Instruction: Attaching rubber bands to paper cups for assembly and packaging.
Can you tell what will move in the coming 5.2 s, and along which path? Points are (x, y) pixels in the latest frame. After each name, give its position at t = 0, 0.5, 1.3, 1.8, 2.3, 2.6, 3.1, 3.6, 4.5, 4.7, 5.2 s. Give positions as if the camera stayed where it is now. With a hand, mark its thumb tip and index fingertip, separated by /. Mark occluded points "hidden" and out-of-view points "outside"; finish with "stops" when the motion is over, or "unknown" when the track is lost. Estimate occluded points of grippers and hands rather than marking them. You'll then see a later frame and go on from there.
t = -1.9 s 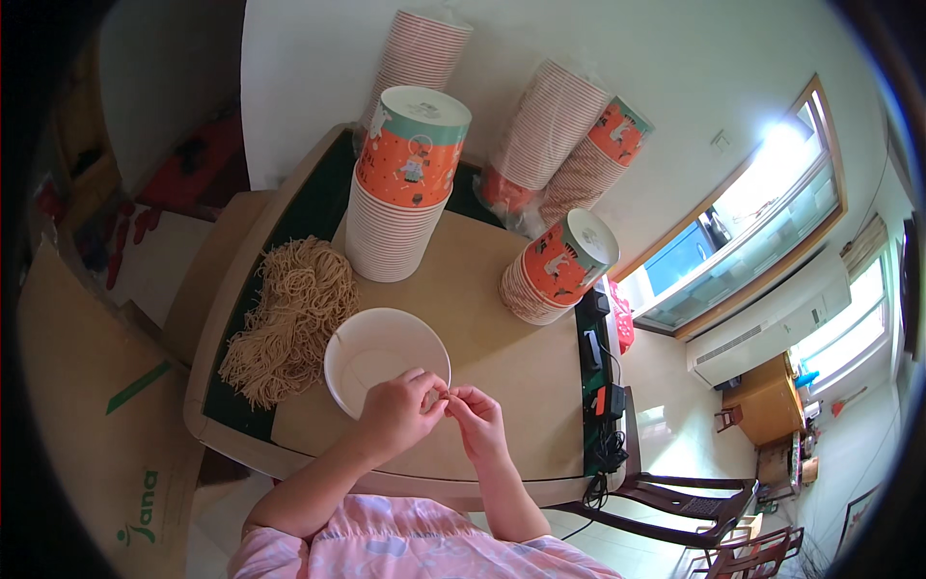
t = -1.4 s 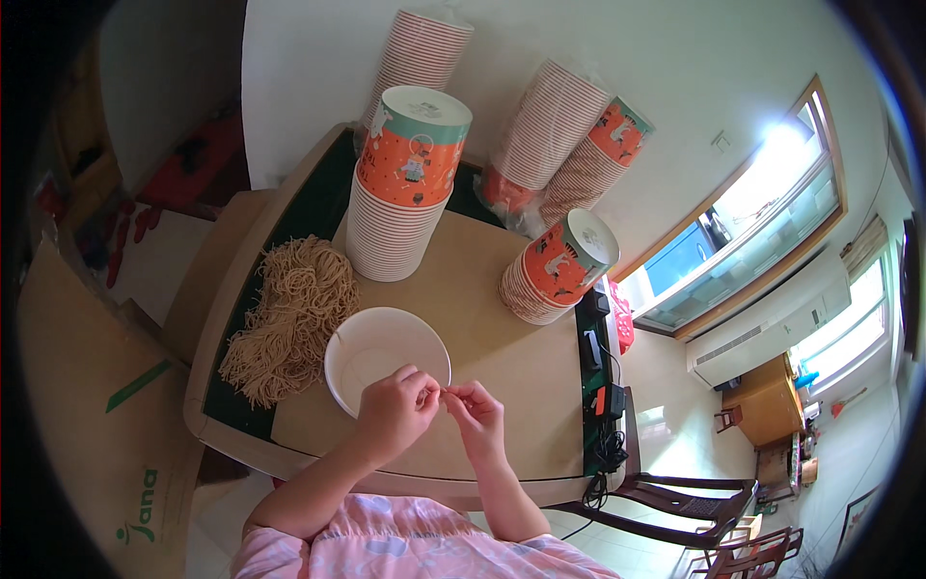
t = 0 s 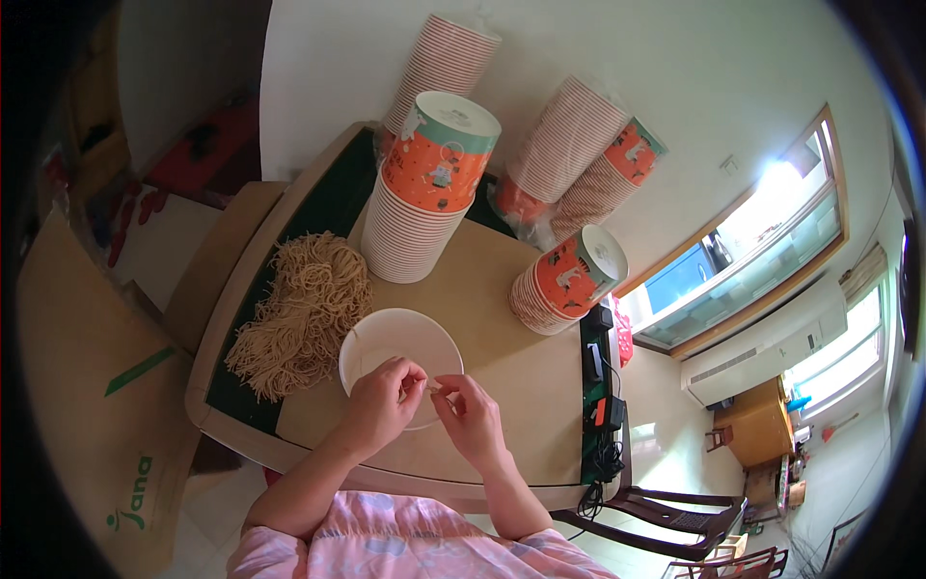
orange and teal paper bucket: (401, 365) (401, 364) (395, 360) (414, 383) stops
tan string: (431, 385) (430, 386) (427, 384) (447, 399) stops
left hand: (421, 386)/(418, 380) (423, 385)/(420, 379) (423, 384)/(419, 376) (442, 419)/(445, 395) (440, 407)/(435, 403) (439, 401)/(434, 399) (439, 401)/(434, 399) (438, 398)/(434, 396) (438, 397)/(434, 393) (438, 395)/(439, 389) (445, 396)/(442, 391)
right hand: (435, 398)/(439, 391) (434, 396)/(440, 390) (431, 392)/(435, 386) (455, 408)/(453, 402) (451, 414)/(453, 403) (452, 410)/(456, 404) stops

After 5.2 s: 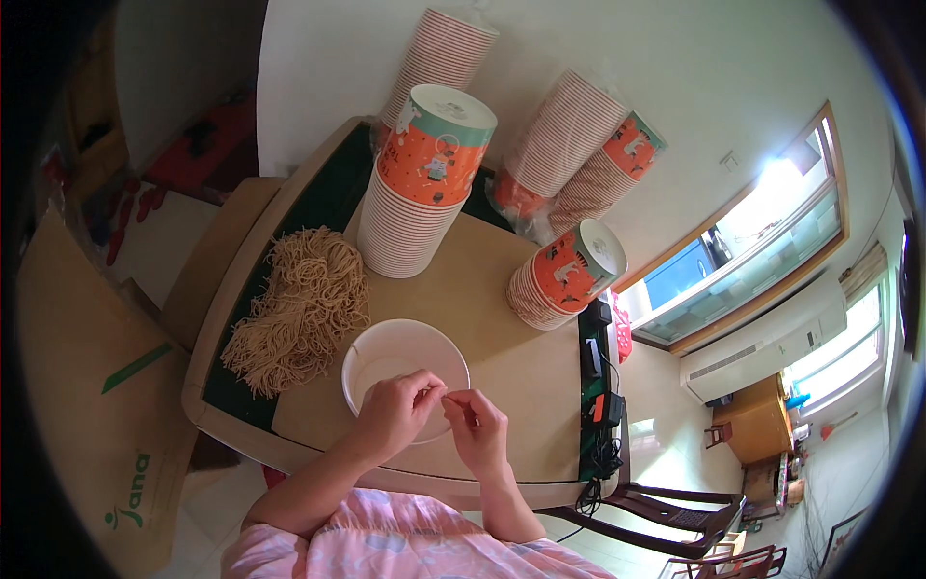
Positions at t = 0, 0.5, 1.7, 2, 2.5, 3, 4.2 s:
orange and teal paper bucket: (407, 373) (404, 372) (409, 378) (409, 376) (408, 395) (412, 403) (439, 380)
tan string: (444, 395) (441, 394) (467, 396) (465, 393) (379, 391) (429, 332) hidden
left hand: (441, 392)/(438, 387) (439, 386)/(434, 386) (463, 395)/(459, 399) (458, 389)/(455, 392) (478, 406)/(478, 408) (396, 324)/(393, 325) (387, 343)/(381, 346)
right hand: (448, 402)/(449, 400) (448, 404)/(447, 403) (464, 400)/(471, 396) (463, 401)/(470, 398) (469, 401)/(478, 392) (463, 343)/(463, 342) (495, 350)/(482, 340)

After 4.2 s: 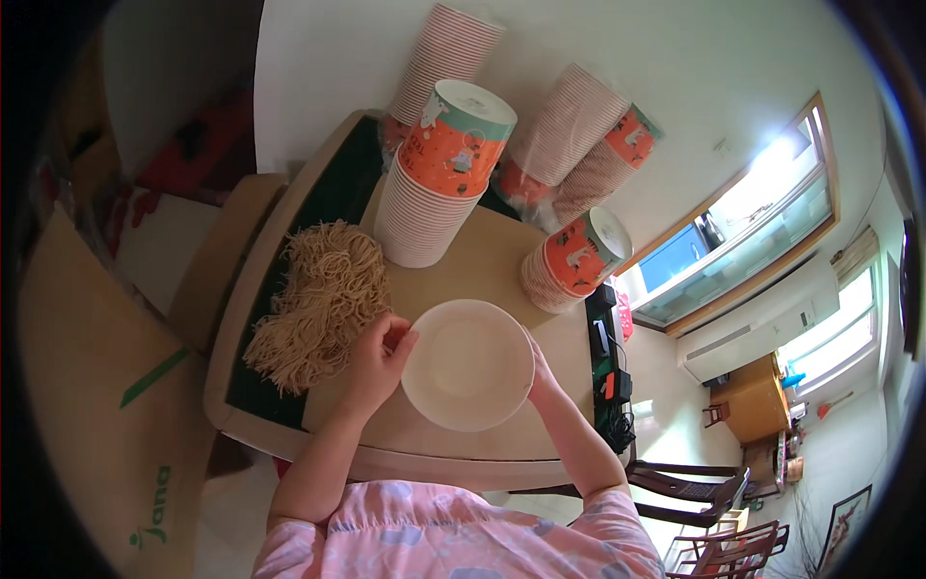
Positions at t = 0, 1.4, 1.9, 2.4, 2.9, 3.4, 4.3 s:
orange and teal paper bucket: (467, 365) (587, 249) (584, 247) (585, 243) (582, 250) (590, 250) (590, 250)
left hand: (418, 331)/(410, 335) (287, 572)/outside (311, 550)/(321, 562) (288, 547)/(310, 551) (339, 548)/(370, 528) (349, 523)/(372, 505) (395, 160)/(395, 169)
right hand: (514, 333)/(500, 325) (599, 242)/(602, 231) (601, 226)/(601, 218) (591, 215)/(594, 206) (591, 232)/(592, 219) (499, 211)/(499, 202) (494, 186)/(489, 190)

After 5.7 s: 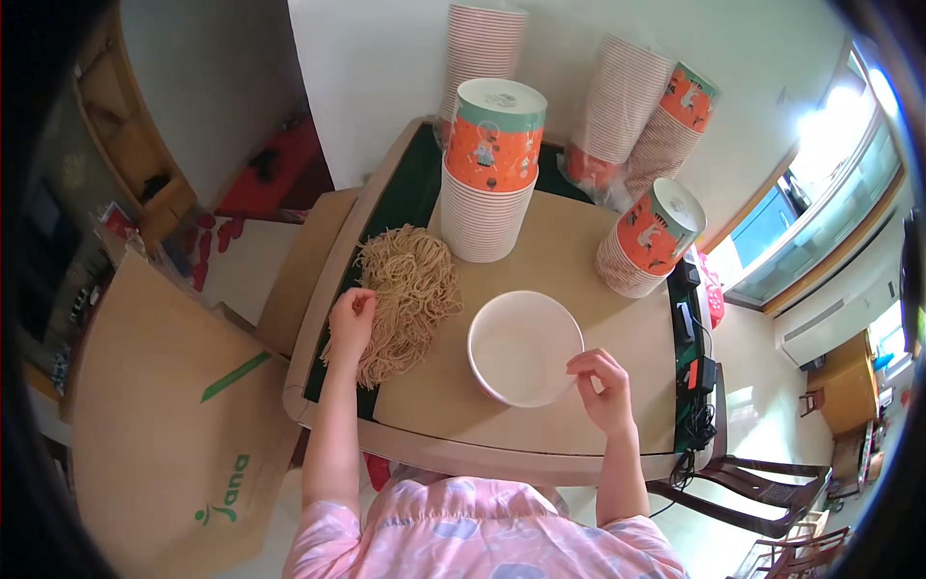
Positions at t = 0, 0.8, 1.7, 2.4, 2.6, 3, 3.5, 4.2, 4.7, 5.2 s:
orange and teal paper bucket: (525, 349) (533, 353) (533, 353) (533, 353) (533, 354) (520, 346) (510, 354) (508, 358) (497, 376) (499, 377)
tan string: hidden (434, 410) (456, 421) (565, 443) (531, 422) (513, 407) (509, 409) (509, 417) (520, 424) (530, 427)
left hand: (373, 301)/(370, 297) (439, 450)/(436, 446) (430, 408)/(432, 392) (373, 352)/(369, 331) (502, 415)/(516, 400) (496, 400)/(503, 390) (497, 412)/(506, 399) (501, 420)/(518, 403) (514, 425)/(521, 415) (524, 423)/(523, 420)
right hand: (582, 376)/(573, 372) (454, 459)/(452, 435) (495, 452)/(492, 445) (633, 454)/(621, 476) (536, 428)/(530, 449) (522, 410)/(512, 434) (518, 411)/(502, 423) (513, 417)/(497, 424) (522, 426)/(515, 437) (533, 423)/(524, 436)

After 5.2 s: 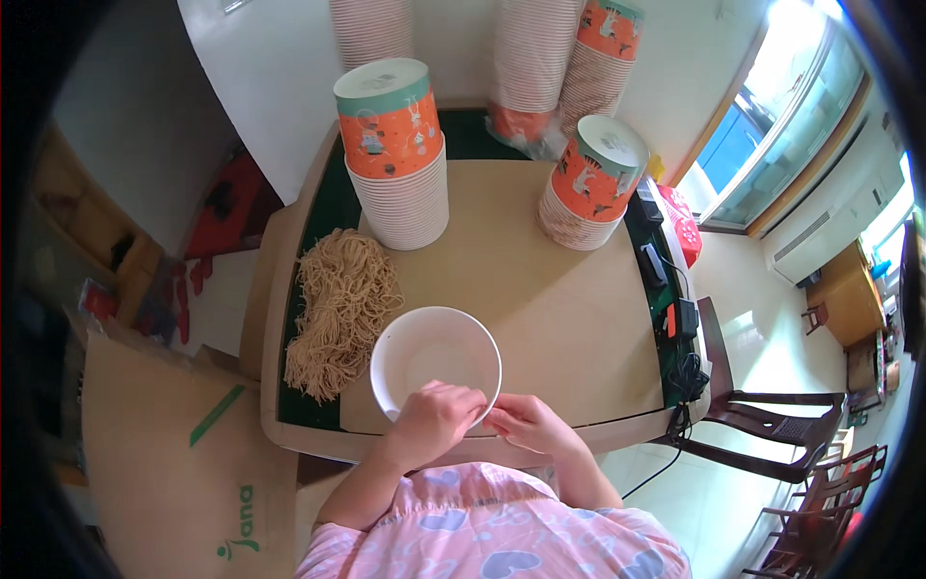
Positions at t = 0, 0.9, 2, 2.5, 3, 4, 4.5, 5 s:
orange and teal paper bucket: (435, 369) (439, 335) (452, 336) (454, 338) (453, 338) (441, 340) (442, 340) (428, 345)
tan string: (486, 413) (502, 400) (494, 406) (494, 409) (496, 408) (487, 409) (490, 409) (472, 431)
left hand: (479, 410)/(476, 407) (491, 350)/(484, 339) (500, 328)/(500, 344) (510, 338)/(493, 352) (506, 334)/(487, 344) (503, 339)/(491, 352) (499, 334)/(501, 343) (492, 370)/(488, 368)
right hand: (489, 408)/(485, 423) (495, 353)/(497, 344) (505, 346)/(503, 341) (497, 364)/(491, 359) (502, 354)/(502, 349) (498, 360)/(497, 356) (502, 356)/(502, 350) (507, 356)/(515, 351)

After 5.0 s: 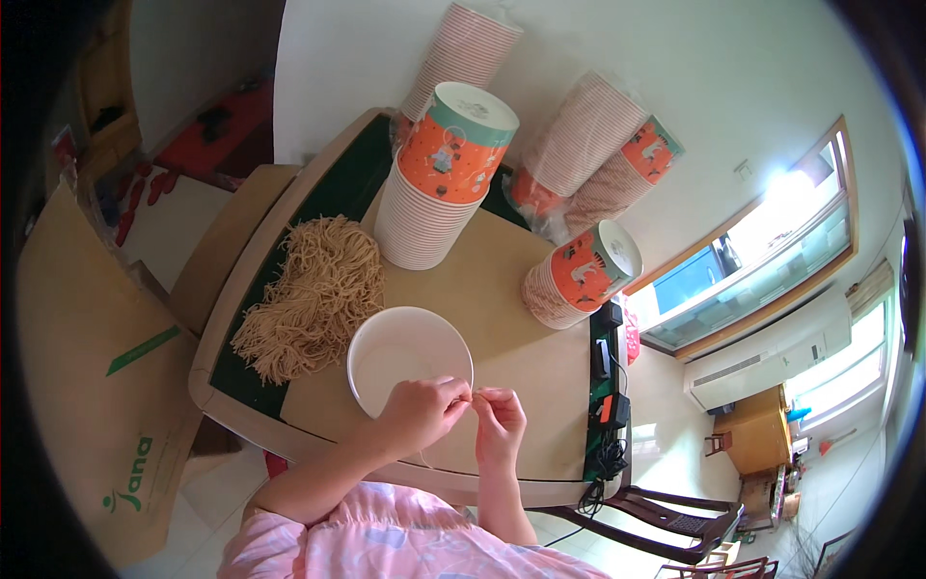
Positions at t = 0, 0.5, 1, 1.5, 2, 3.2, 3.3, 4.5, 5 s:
tan string: (427, 459) (422, 460) (460, 405) (459, 403) (459, 403) (458, 409) (458, 409) (453, 406) (444, 403)
left hand: (466, 407)/(462, 405) (461, 411)/(456, 406) (461, 408)/(455, 401) (460, 407)/(453, 400) (457, 408)/(453, 401) (456, 405)/(452, 399) (457, 406)/(453, 398) (451, 408)/(445, 403) (427, 400)/(421, 394)
right hand: (476, 399)/(484, 396) (470, 402)/(487, 386) (457, 414)/(478, 388) (464, 408)/(482, 387) (462, 410)/(482, 386) (461, 413)/(480, 389) (461, 413)/(482, 387) (454, 413)/(475, 382) (443, 410)/(445, 389)

